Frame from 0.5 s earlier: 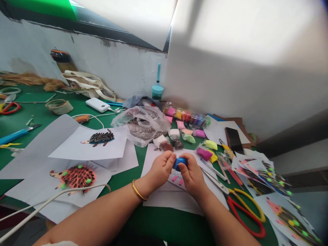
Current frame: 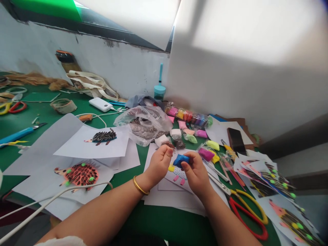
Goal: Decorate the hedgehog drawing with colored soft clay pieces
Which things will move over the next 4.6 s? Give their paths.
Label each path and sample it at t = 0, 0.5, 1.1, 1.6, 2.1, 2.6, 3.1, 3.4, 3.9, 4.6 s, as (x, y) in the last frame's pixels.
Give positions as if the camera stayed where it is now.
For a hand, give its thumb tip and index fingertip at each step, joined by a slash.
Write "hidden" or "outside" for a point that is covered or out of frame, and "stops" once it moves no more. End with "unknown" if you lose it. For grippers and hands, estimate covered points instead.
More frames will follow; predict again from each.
blue clay packet: (181, 161) (182, 160) (180, 163) (195, 148) (192, 151) (194, 150) (194, 150) (192, 150) (189, 148) (189, 148)
left hand: (172, 148)/(171, 156) (175, 150)/(172, 153) (176, 155)/(174, 158) (171, 146)/(170, 146) (165, 141)/(164, 142) (169, 145)/(168, 144) (168, 145)/(168, 145) (168, 146)/(168, 146) (169, 146)/(168, 145) (167, 145)/(166, 153)
right hand: (183, 162)/(184, 156) (186, 160)/(184, 154) (180, 163)/(178, 158) (199, 149)/(201, 141) (196, 154)/(192, 151) (186, 161)/(180, 155) (188, 159)/(182, 155) (194, 156)/(193, 156) (193, 156)/(191, 153) (199, 158)/(197, 160)

